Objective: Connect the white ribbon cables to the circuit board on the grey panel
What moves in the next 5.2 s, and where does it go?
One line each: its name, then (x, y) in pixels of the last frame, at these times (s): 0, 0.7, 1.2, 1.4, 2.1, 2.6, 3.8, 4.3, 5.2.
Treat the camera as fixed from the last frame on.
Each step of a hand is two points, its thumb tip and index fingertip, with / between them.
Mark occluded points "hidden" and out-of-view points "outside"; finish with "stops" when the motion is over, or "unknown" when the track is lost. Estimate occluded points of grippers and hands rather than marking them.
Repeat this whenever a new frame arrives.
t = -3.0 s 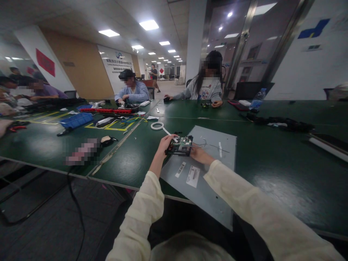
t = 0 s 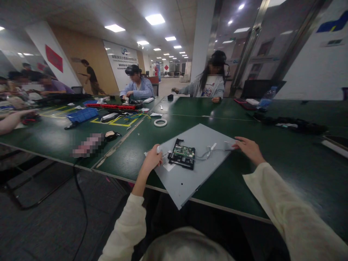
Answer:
grey metal panel: (190, 161) (190, 161) (190, 161) (190, 161) (190, 161) (191, 157) (199, 154) (203, 156) (202, 155)
white tape strip: (227, 146) (231, 131) hidden hidden hidden hidden (239, 169) stops
left hand: (161, 154)/(161, 146) (163, 159)/(162, 152) (160, 157)/(160, 151) (161, 158)/(160, 153) (162, 173)/(153, 160) (163, 164)/(154, 155) (154, 151)/(153, 146) unknown
right hand: (235, 141)/(234, 138) (230, 136)/(229, 129) unknown

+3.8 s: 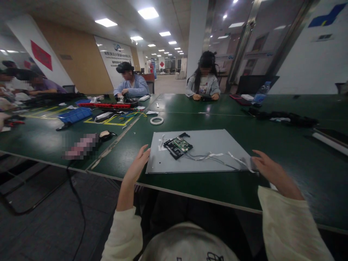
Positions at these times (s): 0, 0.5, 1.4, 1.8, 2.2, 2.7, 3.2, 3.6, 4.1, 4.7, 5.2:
white tape strip: (215, 155) (215, 155) (215, 155) (215, 155) (215, 155) (207, 157) (204, 157) (206, 144) (173, 147) (173, 146) (169, 144)
right hand: (254, 159)/(253, 152) (263, 174)/(261, 167) (253, 166)/(252, 157) (235, 150)/(234, 144) (207, 148)/(208, 152) (208, 159)/(210, 160) (205, 155)/(209, 157) (211, 140)/(212, 141) (176, 145)/(180, 148) (177, 144)/(182, 149) (188, 140)/(187, 139)

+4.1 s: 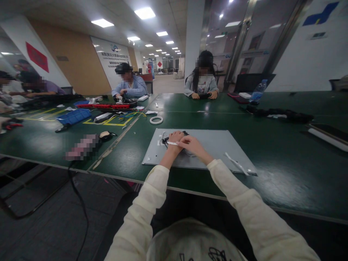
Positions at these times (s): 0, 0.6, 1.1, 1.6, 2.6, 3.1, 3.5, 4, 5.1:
circuit board in black frame with wires: (177, 141) (177, 142) (177, 144) (178, 144) (188, 144) stops
white tape strip: (173, 144) (173, 143) (169, 141) (165, 140) (170, 142) (171, 143) (171, 144) (171, 143) (173, 146)
white tape strip: (235, 162) (235, 162) (235, 162) (235, 162) (235, 162) (235, 162) (236, 139) (232, 136) (211, 137)
left hand: (184, 139)/(183, 139) (184, 138)/(183, 137) (174, 132)/(175, 132) (168, 133)/(169, 134) (175, 138)/(176, 140) (176, 139)/(178, 141) (177, 139)/(178, 141) (177, 139)/(178, 142) (186, 141)/(185, 133)
right hand: (176, 143)/(180, 146) (178, 142)/(182, 146) (188, 138)/(186, 137) (182, 154)/(180, 140) (201, 146)/(192, 139) (217, 137)/(214, 130) (233, 142)/(237, 140) (232, 142)/(231, 138) (214, 142)/(209, 142)

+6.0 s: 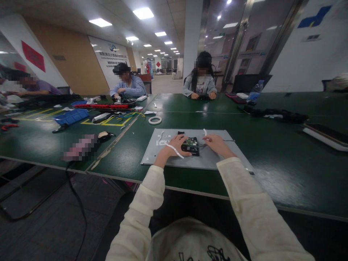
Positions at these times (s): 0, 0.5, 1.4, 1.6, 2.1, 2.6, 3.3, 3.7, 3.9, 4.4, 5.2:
white tape strip: (205, 133) (201, 133) (201, 133) (201, 134) (201, 133) (198, 130) (201, 131) (199, 135) (199, 135) (213, 139) (211, 148)
left hand: (191, 156)/(189, 138) (192, 155)/(189, 138) (179, 138)/(180, 133) (184, 142)/(184, 135) (182, 139)/(182, 133) (186, 144)/(180, 133) (182, 151)/(181, 131) (173, 142)/(175, 132) (174, 140)/(174, 133) (177, 142)/(174, 134) (177, 138)/(176, 135)
right hand: (206, 141)/(202, 140) (203, 141)/(199, 141) (202, 140)/(198, 140) (202, 141)/(198, 141) (202, 140)/(198, 140) (201, 140)/(196, 137) (203, 141)/(199, 139) (200, 143)/(198, 144) (200, 143)/(197, 144) (208, 150)/(208, 152) (215, 167)/(206, 159)

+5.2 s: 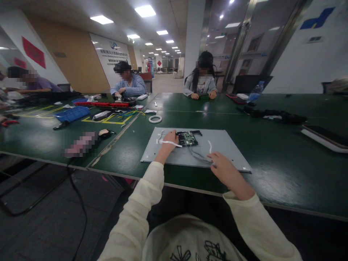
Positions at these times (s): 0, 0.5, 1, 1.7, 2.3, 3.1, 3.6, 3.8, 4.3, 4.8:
circuit board in black frame with wires: (187, 138) (187, 139) (187, 139) (189, 137) (192, 139) stops
white tape strip: (171, 143) (173, 144) (180, 148) (173, 145) (172, 146) (170, 147) (166, 147) stops
white tape strip: (210, 146) (194, 148) (200, 146) (209, 122) (207, 124) (213, 128) (212, 130) (211, 129) (206, 130) (205, 130)
left hand: (177, 137)/(176, 134) (182, 140)/(176, 134) (191, 149)/(184, 135) (188, 147)/(185, 133) (187, 146)/(184, 131) (176, 150)/(178, 140) (174, 145)/(174, 142) (174, 142)/(174, 143) (172, 142)/(173, 144) (177, 142)/(171, 142)
right hand: (213, 165)/(205, 158) (196, 168)/(187, 160) (201, 165)/(193, 157) (205, 135)/(203, 128) (205, 139)/(203, 132) (208, 143)/(208, 135) (207, 145)/(206, 136) (205, 145)/(206, 137) (203, 146)/(202, 138) (201, 147)/(201, 138)

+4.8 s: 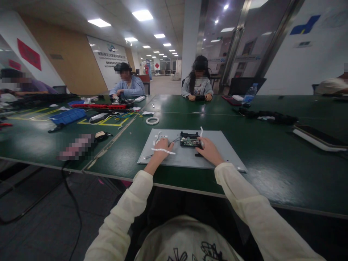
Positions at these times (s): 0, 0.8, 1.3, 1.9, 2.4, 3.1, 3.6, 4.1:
white tape strip: (163, 150) (163, 150) (163, 150) (162, 150) (162, 150) (162, 151) (171, 150) (178, 148)
white tape strip: (201, 131) (204, 131) (202, 130) (200, 131) (199, 131) (196, 135) (193, 147) (195, 144)
left hand: (173, 143)/(168, 143) (174, 146)/(167, 139) (173, 146)/(167, 139) (168, 147)/(169, 142) (167, 147)/(169, 142) (170, 140)/(171, 136) (184, 137)/(185, 137) (193, 143)/(191, 145)
right hand: (197, 148)/(197, 139) (197, 148)/(198, 137) (195, 148)/(196, 137) (195, 149)/(195, 138) (194, 149)/(194, 138) (202, 139)/(200, 137) (196, 145)/(194, 144) (197, 145)/(196, 142)

